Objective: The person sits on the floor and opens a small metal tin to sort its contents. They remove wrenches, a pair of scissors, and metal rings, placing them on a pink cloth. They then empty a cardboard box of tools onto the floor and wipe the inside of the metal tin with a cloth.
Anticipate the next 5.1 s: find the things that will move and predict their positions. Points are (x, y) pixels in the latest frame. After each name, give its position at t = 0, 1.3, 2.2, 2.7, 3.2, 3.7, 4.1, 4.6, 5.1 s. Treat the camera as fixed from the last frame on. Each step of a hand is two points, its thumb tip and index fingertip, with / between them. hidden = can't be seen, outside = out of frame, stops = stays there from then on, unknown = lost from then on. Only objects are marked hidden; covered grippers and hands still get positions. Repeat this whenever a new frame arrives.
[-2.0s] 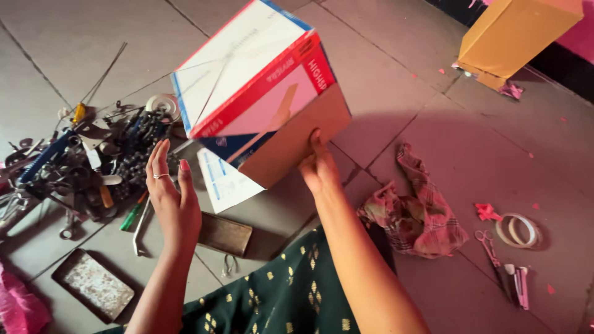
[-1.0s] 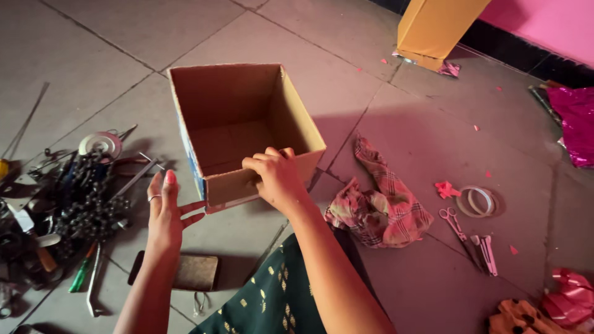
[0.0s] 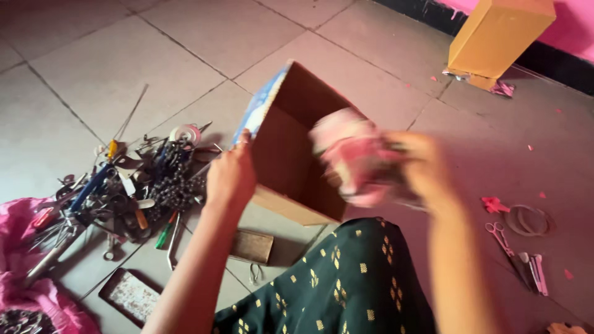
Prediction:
printed cardboard box: (295, 144) (297, 156) (298, 163) (291, 163) (294, 165) (299, 157) (301, 156) stops
pink plaid rag: (357, 160) (327, 153) (264, 156) (292, 125) (298, 130) (301, 134) (285, 143) (288, 160) (272, 160)
left hand: (240, 156)/(242, 132) (232, 158)/(244, 133) (211, 196)/(220, 152) (212, 203)/(216, 152) (213, 184)/(232, 147) (215, 175)/(243, 138) (219, 174)/(243, 136) (221, 174)/(240, 141) (227, 166)/(250, 133)
right hand: (393, 159)/(383, 141) (323, 145)/(315, 149) (282, 172)/(274, 156) (311, 136)/(302, 125) (263, 141)/(270, 114) (264, 144)/(283, 115) (264, 163)/(271, 141) (261, 163)/(260, 148) (274, 183)/(276, 177)

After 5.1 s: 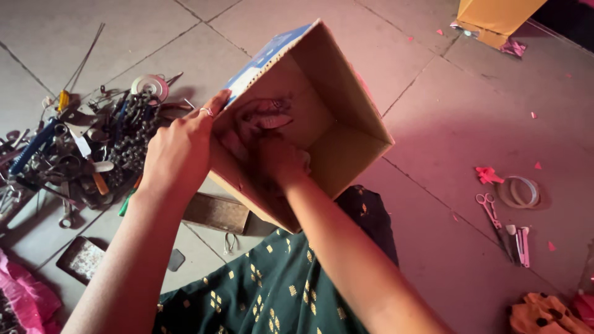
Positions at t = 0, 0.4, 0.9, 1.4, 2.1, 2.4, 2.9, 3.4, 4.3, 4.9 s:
printed cardboard box: (295, 125) (301, 128) (292, 125) (285, 134) (284, 131) (294, 140) (288, 125) (283, 131) (265, 158) (252, 148)
pink plaid rag: (260, 125) (286, 83) (294, 116) (277, 198) (291, 239) (295, 108) (244, 150) (233, 124) (283, 66) (256, 40)
left hand: (200, 133)/(228, 93) (206, 134)/(235, 92) (200, 127)/(225, 89) (194, 127)/(214, 96) (201, 128)/(212, 95) (226, 134)/(223, 102) (220, 122)/(208, 91) (217, 133)/(197, 99) (183, 164)/(184, 152) (188, 173)/(176, 168)
right hand: (262, 150)/(266, 144) (292, 100)/(293, 81) (290, 127)/(303, 115) (288, 185)/(282, 188) (296, 220)/(286, 217) (302, 104)/(300, 89) (246, 143)/(230, 128) (254, 95)/(238, 91) (321, 85)/(306, 44) (282, 106)/(268, 87)

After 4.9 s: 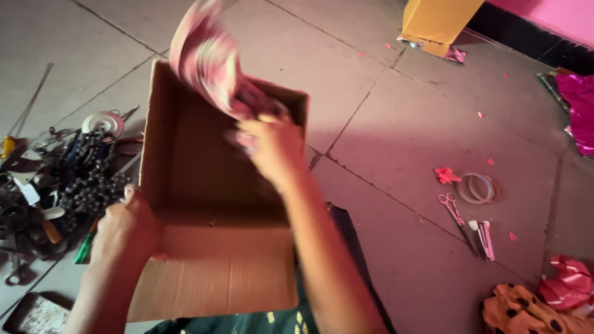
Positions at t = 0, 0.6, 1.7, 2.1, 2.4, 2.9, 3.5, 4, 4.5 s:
printed cardboard box: (223, 181) (295, 97) stops
pink plaid rag: (221, 74) (271, 138) (242, 215) (257, 199) (250, 201) stops
deep rectangular metal tin: (170, 261) (170, 261) (173, 241) (193, 234) (177, 234) (101, 319) (98, 296) (98, 292) (76, 295)
small bent wire clip: (198, 282) (198, 282) (198, 282) (198, 282) (198, 282) (198, 282) (217, 263) hidden hidden
left hand: (154, 214)/(141, 207) (206, 173)/(202, 157) (99, 328)/(97, 328) outside outside outside/(80, 320) (50, 322)/(84, 308) (52, 315)/(84, 299) (73, 308)/(98, 296)
right hand: (250, 141)/(234, 123) (307, 161)/(281, 141) (190, 250)/(178, 225) (228, 208)/(229, 193) (182, 267)/(162, 218) (177, 271)/(173, 258) (217, 253)/(222, 238) (143, 247)/(146, 235) outside

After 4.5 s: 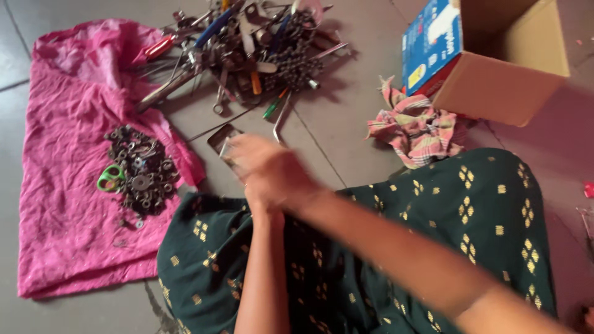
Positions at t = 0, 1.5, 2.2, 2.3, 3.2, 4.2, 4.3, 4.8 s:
pink plaid rag: (416, 127) (377, 141) (374, 144) (370, 148) (366, 152) (356, 153) (365, 142) (367, 145)
deep rectangular metal tin: (243, 160) (300, 195) (298, 186) (298, 184) (281, 175) (275, 179) (264, 178) (269, 175)
left hand: (256, 163)/(264, 165) (296, 175)/(313, 184) (292, 172)/(309, 176) (290, 169)/(307, 175) (270, 166)/(289, 167) (263, 174)/(270, 164) (250, 175)/(262, 164) (251, 172)/(267, 164)
right hand: (245, 166)/(237, 154) (324, 176)/(318, 170) (323, 184)/(322, 183) (320, 207)/(319, 206) (317, 206)/(316, 205) (352, 144)/(337, 145) (385, 120)/(371, 111) (397, 114)/(409, 102)

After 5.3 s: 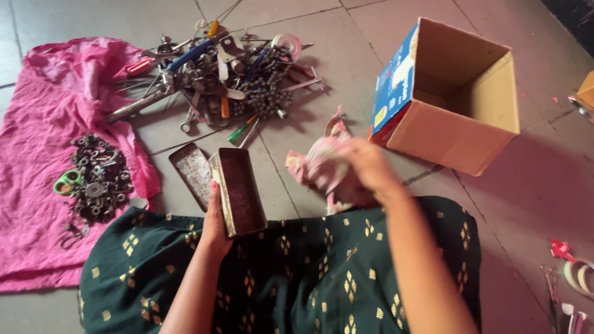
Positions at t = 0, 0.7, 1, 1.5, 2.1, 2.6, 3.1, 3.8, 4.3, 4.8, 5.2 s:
pink plaid rag: (329, 165) (320, 173) (325, 180) (323, 174) (318, 176) (320, 185) (319, 184) (317, 191) (310, 195) (315, 187) (312, 191)
deep rectangular metal tin: (239, 192) (253, 203) (263, 208) (264, 215) (265, 212) (261, 201) (264, 202) (256, 199) (253, 203) (259, 213) (263, 209)
left hand: (213, 186)/(236, 182) (230, 188)/(263, 194) (245, 191)/(269, 198) (250, 197)/(268, 198) (255, 195)/(274, 203) (245, 189)/(262, 203) (247, 189)/(266, 201) (239, 189)/(257, 194) (235, 190)/(252, 192) (247, 194)/(266, 200) (250, 194)/(265, 203)
right hand: (345, 155)/(343, 153) (318, 170)/(309, 162) (269, 226)/(258, 220) (275, 208)/(274, 210) (290, 183)/(289, 175) (264, 226)/(258, 220) (269, 219)/(261, 205) (260, 229)/(250, 210) (256, 263)/(246, 231) (277, 231)/(277, 231) (271, 250)/(272, 250)

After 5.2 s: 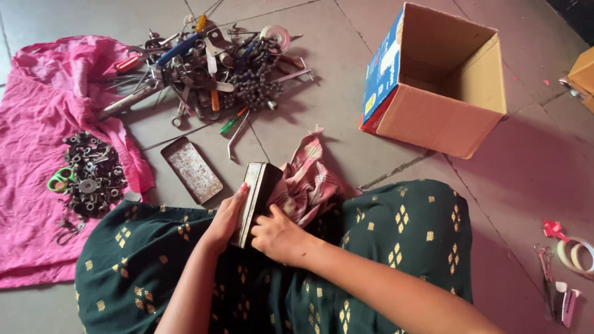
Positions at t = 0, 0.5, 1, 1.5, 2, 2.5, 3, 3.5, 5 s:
pink plaid rag: (304, 184) (301, 192) (299, 190) (295, 187) (297, 188) (299, 192) (313, 170) (302, 181) (297, 184)
deep rectangular metal tin: (255, 204) (240, 197) (230, 187) (265, 201) (265, 200) (269, 193) (262, 170) (227, 179) (227, 180)
left hand: (242, 189)/(258, 198) (218, 183)/(239, 192) (211, 182)/(225, 199) (257, 195)/(260, 180) (258, 194)/(262, 178) (268, 210)/(256, 168) (269, 216)/(234, 166) (225, 189)/(232, 187) (228, 195)/(233, 189)
right hand: (264, 244)/(266, 244) (264, 239)/(246, 234) (259, 231)/(239, 220) (291, 196)/(278, 170) (286, 176)/(271, 174) (290, 176)/(271, 179) (268, 213)/(274, 203) (263, 225)/(255, 218) (253, 225)/(244, 218)

